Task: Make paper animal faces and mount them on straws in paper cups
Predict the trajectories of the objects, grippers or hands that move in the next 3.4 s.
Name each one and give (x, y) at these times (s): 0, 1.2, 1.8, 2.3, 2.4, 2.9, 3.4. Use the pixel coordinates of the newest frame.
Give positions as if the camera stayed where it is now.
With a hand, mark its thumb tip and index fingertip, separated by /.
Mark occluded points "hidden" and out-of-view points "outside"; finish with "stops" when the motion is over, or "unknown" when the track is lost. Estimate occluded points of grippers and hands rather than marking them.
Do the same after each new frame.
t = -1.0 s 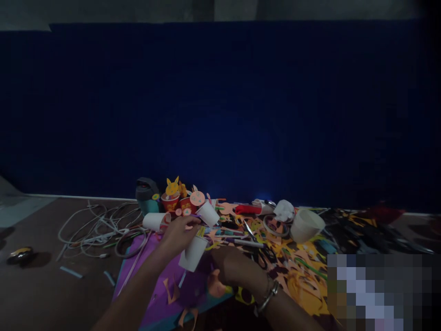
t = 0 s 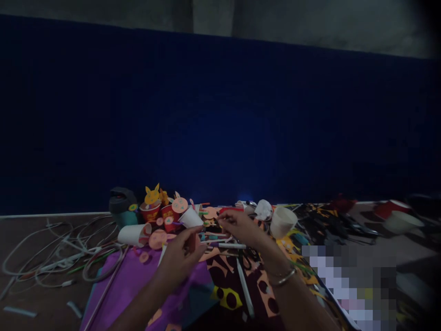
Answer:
round peach paper face: hidden (208, 263) (204, 257) (201, 260) (199, 257) (194, 260) (192, 258)
small clear tape roll: hidden hidden hidden (210, 230) (210, 230) (208, 236) (206, 242)
left hand: (204, 245)/(203, 228) (219, 258)/(223, 252) (213, 257)/(212, 235) (209, 259)/(210, 236) (208, 256)/(210, 237) (203, 248)/(203, 255) (202, 249)/(203, 252)
right hand: (218, 224)/(217, 225) (259, 232)/(253, 233) (229, 227)/(227, 229) (218, 241)/(209, 235) (218, 242)/(209, 237) (214, 247)/(205, 245) (214, 248)/(206, 248)

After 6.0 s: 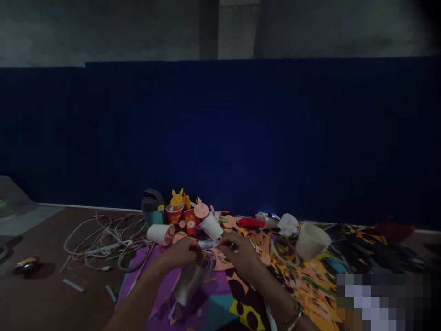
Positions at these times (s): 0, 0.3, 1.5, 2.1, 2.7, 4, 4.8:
white paper cup with yellow straws: (188, 282) (200, 280) (212, 299) (215, 304) (221, 298) hidden hidden
left hand: (194, 257)/(201, 261) (200, 254)/(201, 260) (215, 260)/(217, 264) (223, 265)/(220, 270) (219, 267)/(217, 267) (213, 253)/(214, 259) (214, 252)/(214, 258)
right hand: (222, 247)/(218, 248) (217, 252)/(211, 245) (223, 263)/(221, 263) (225, 274)/(224, 268) (227, 260)/(226, 257) (222, 250)/(220, 256) (222, 250)/(219, 257)

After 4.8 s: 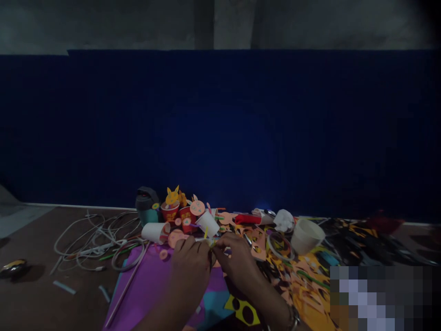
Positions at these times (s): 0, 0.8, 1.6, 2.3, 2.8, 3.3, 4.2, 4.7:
white paper cup with yellow straws: hidden hidden (216, 280) (223, 280) (221, 289) (221, 290) (218, 294) (214, 299)
round peach paper face: hidden hidden hidden hidden (190, 245) (209, 248) (214, 250) (214, 252)
left hand: (209, 250)/(210, 256) (208, 251)/(210, 255) (212, 255)/(211, 259) (211, 250)/(212, 240) (201, 236)/(207, 233) (212, 242)/(209, 234) (214, 253)/(214, 234) (213, 255)/(218, 237)
right hand: (218, 248)/(215, 255) (218, 249)/(215, 257) (229, 239)/(227, 245) (224, 248)/(222, 250) (222, 256)/(221, 259) (226, 258)/(219, 258) (220, 261)/(216, 263) (219, 264)/(216, 264)

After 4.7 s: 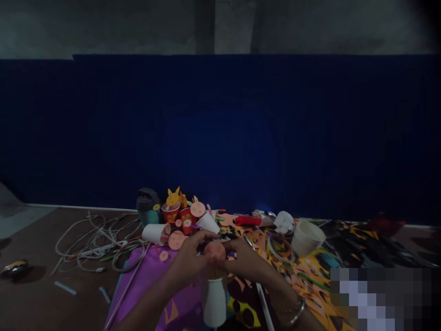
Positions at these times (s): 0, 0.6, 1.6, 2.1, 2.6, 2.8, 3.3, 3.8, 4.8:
white paper cup with yellow straws: (214, 301) (212, 290) (214, 289) (213, 282) (206, 266) (194, 254) (169, 289) (160, 283) (161, 280)
round peach paper face: (214, 253) (217, 248) (215, 243) (212, 241) (199, 234) (183, 223) (183, 248) (176, 246) (177, 250)
left hand: (213, 257)/(219, 238) (215, 256)/(217, 250) (221, 251)/(220, 246) (217, 248)/(215, 240) (206, 236)/(202, 238) (195, 226)/(192, 228) (185, 253)/(179, 251) (176, 241)/(174, 235) (215, 254)/(209, 265)
right hand: (220, 265)/(216, 266) (220, 255)/(217, 253) (220, 245)/(220, 249) (221, 248)/(223, 252) (219, 243)/(217, 233) (232, 226)/(228, 222) (232, 265)/(226, 260) (225, 258)/(225, 256) (248, 244)/(247, 252)

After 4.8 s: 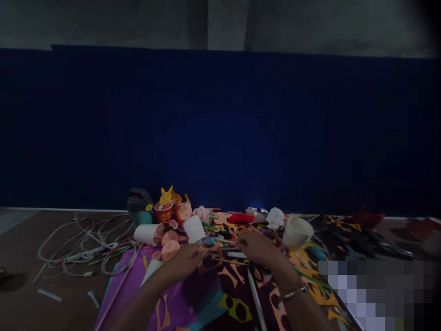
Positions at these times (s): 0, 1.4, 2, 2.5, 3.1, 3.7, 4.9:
white pen: (236, 255) (236, 255) (236, 255) hidden hidden hidden (225, 265)
peach paper scrap with holes: (215, 250) (207, 305) (212, 301) (214, 304) (213, 304) (213, 301) (209, 308)
left hand: (208, 252)/(202, 264) (200, 281)/(210, 279) (199, 301)/(212, 296) (200, 308)/(215, 290) (206, 305)/(214, 292) (201, 304)/(214, 288) (191, 300)/(198, 274)

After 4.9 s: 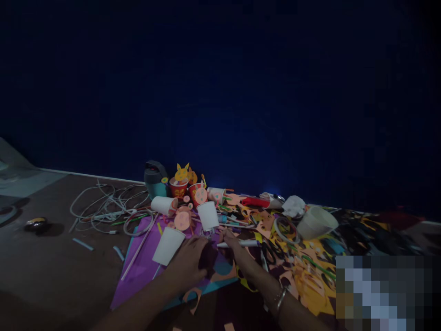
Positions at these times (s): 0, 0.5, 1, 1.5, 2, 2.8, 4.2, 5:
white pen: (240, 243) (232, 249) stops
right hand: (222, 236)/(221, 244) (217, 250)/(221, 250) (215, 252)/(220, 254) (216, 252)/(221, 254) (218, 249)/(220, 250) (217, 244)/(220, 247) (220, 251)/(224, 252) (217, 251)/(224, 254)

